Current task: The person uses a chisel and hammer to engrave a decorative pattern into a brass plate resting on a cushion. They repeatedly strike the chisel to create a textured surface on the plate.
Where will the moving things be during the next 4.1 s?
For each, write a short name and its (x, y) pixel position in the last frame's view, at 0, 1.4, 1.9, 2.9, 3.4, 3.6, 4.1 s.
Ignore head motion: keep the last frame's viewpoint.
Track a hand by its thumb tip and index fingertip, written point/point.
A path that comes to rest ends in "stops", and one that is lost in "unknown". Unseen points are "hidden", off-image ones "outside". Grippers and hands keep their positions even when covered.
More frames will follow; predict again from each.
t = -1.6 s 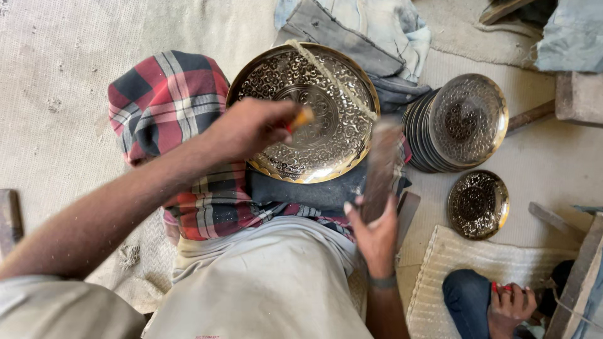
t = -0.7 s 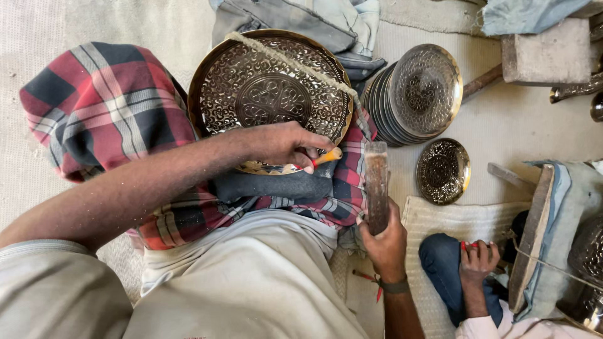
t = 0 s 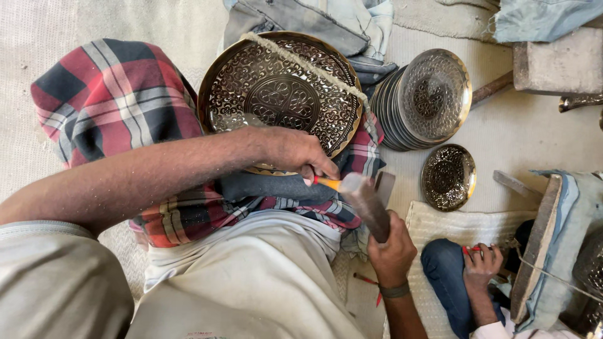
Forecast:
small chisel with orange and red handle: (320, 180) (311, 154) (305, 186) (299, 180) (295, 165) (296, 159) (294, 130)
dark wooden mallet stick: (370, 209) (408, 163) (380, 229) (350, 211) (363, 185) (355, 186) (383, 154)
left hand: (312, 185)/(340, 179) (304, 168)/(320, 143) (294, 187)/(324, 186) (284, 186)/(315, 179) (284, 174)/(312, 155) (283, 171)/(308, 148) (290, 149)/(296, 125)
right hand: (372, 230)/(394, 210) (390, 201)/(400, 166) (365, 224)/(383, 215) (346, 236)/(363, 214) (354, 217)/(371, 191) (360, 213)/(374, 186) (347, 186)/(371, 164)

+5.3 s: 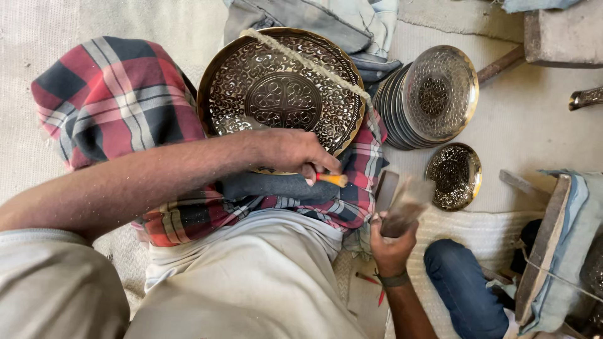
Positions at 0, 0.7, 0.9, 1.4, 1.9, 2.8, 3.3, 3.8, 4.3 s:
small chisel with orange and red handle: (322, 177) (313, 178) (312, 173) (311, 160) (305, 156) (294, 181) (293, 178) (290, 164) (287, 158)
dark wooden mallet stick: (402, 211) (387, 208) (390, 205) (366, 181) (371, 173) (360, 213) (339, 209) (374, 191) (339, 188)
left hand: (316, 181)/(340, 177) (303, 187)/(336, 180) (303, 183)/(332, 172) (299, 171)/(323, 148) (295, 171)/(316, 149) (280, 189)/(307, 188) (277, 184)/(309, 177) (276, 173)/(304, 156) (275, 163)/(297, 146)
right hand: (375, 221)/(398, 202) (367, 228)/(386, 211) (365, 228)/(383, 207) (373, 209)/(386, 181) (369, 210)/(380, 181) (347, 231)/(366, 215) (343, 232)/(361, 212) (344, 225)/(360, 196) (350, 219)/(362, 196)

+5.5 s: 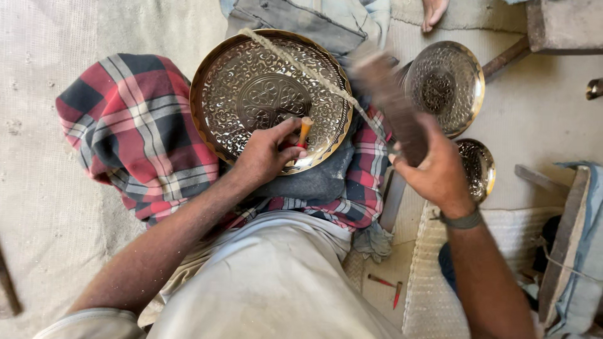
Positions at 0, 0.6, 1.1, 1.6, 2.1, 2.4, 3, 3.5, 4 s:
small chisel with orange and red handle: (302, 138) (303, 142) (300, 143) (299, 144) (297, 145) (296, 145) (293, 150) (290, 150) (288, 150)
dark wooden mallet stick: (396, 113) (415, 113) (417, 121) (424, 129) (412, 143) (400, 146) (350, 163) (348, 169) (369, 165)
left hand: (306, 155)/(304, 122) (306, 159)/(305, 130) (301, 161)/(302, 132) (298, 162)/(301, 132) (293, 161)/(300, 133) (290, 161)/(300, 133) (288, 165)/(296, 137) (288, 167)/(295, 140) (283, 169)/(292, 141)
right hand: (392, 165)/(399, 125) (398, 173)/(407, 134) (391, 179)/(399, 137) (381, 183)/(392, 145) (375, 188)/(390, 152) (372, 193)/(384, 158) (367, 197)/(382, 163) (360, 202)/(376, 172) (358, 204)/(372, 176)

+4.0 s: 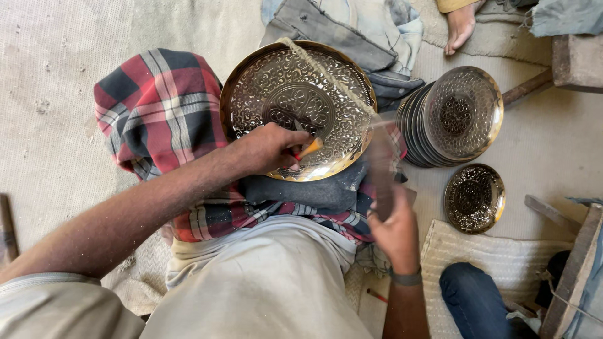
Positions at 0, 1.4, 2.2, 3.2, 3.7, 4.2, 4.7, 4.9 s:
small chisel with orange and red handle: (303, 153) (295, 156) (292, 156) (338, 169) (330, 188) (325, 188) (326, 175) (323, 166)
dark wooden mallet stick: (382, 174) (347, 187) (342, 192) (393, 186) (400, 230) (403, 232) (381, 199) (387, 188)
left hand: (297, 170)/(308, 144) (288, 167)/(307, 144) (283, 167)/(303, 149) (329, 181)/(354, 158) (321, 194)/(347, 189) (314, 195)/(345, 189) (315, 183)/(343, 166) (313, 179)/(336, 155)
right hand: (367, 212)/(383, 185) (356, 220)/(373, 196) (349, 223)/(366, 200) (380, 217)/(402, 192) (384, 242)/(406, 227) (377, 247)/(400, 226) (385, 233)/(398, 207) (394, 225)/(404, 195)

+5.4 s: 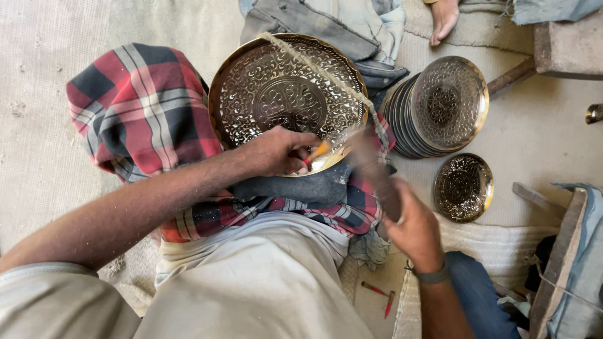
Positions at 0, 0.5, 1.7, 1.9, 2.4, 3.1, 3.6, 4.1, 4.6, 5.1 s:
small chisel with orange and red handle: (312, 156) (305, 192) (296, 167) (296, 164) (283, 121) (327, 163) (318, 183) (317, 179) (316, 168) (312, 153)
dark wooden mallet stick: (378, 179) (350, 225) (366, 193) (370, 189) (390, 146) (389, 172) (373, 211) (408, 213) (378, 190) (381, 168)
left hand: (304, 171)/(322, 147) (291, 194)/(323, 194) (285, 177)/(314, 160) (285, 175)/(313, 156) (285, 143)/(289, 120) (317, 177)/(343, 151) (310, 189)/(338, 183) (308, 187)/(339, 179) (303, 178)/(332, 158) (304, 169)/(317, 140)
right hand: (382, 211)/(394, 185) (356, 244)/(381, 227) (359, 230)/(372, 203) (360, 224)/(373, 198) (349, 183)/(376, 158) (375, 203)/(394, 178) (378, 225)/(394, 211) (373, 233)/(393, 211) (374, 221)/(390, 194) (387, 200)/(398, 168)

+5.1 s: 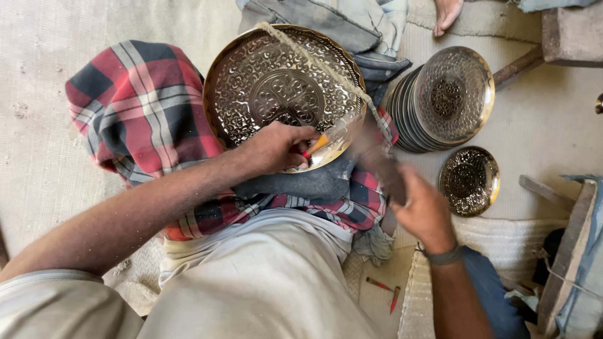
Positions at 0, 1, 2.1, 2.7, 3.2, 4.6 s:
small chisel with orange and red handle: (312, 150) (299, 182) (294, 160) (298, 127) (315, 134) (306, 138)
dark wooden mallet stick: (382, 165) (389, 221) (361, 185) (396, 171) (434, 101) (432, 113)
left hand: (304, 167)/(317, 137) (285, 188)/(317, 183) (282, 168)/(309, 150) (300, 145)/(299, 113) (316, 152)/(313, 118) (309, 156)/(304, 128)
right hand: (388, 197)/(399, 165) (355, 235)/(373, 217) (357, 221)/(370, 195) (363, 206)/(388, 179) (402, 157)/(420, 112) (398, 174)/(408, 131)

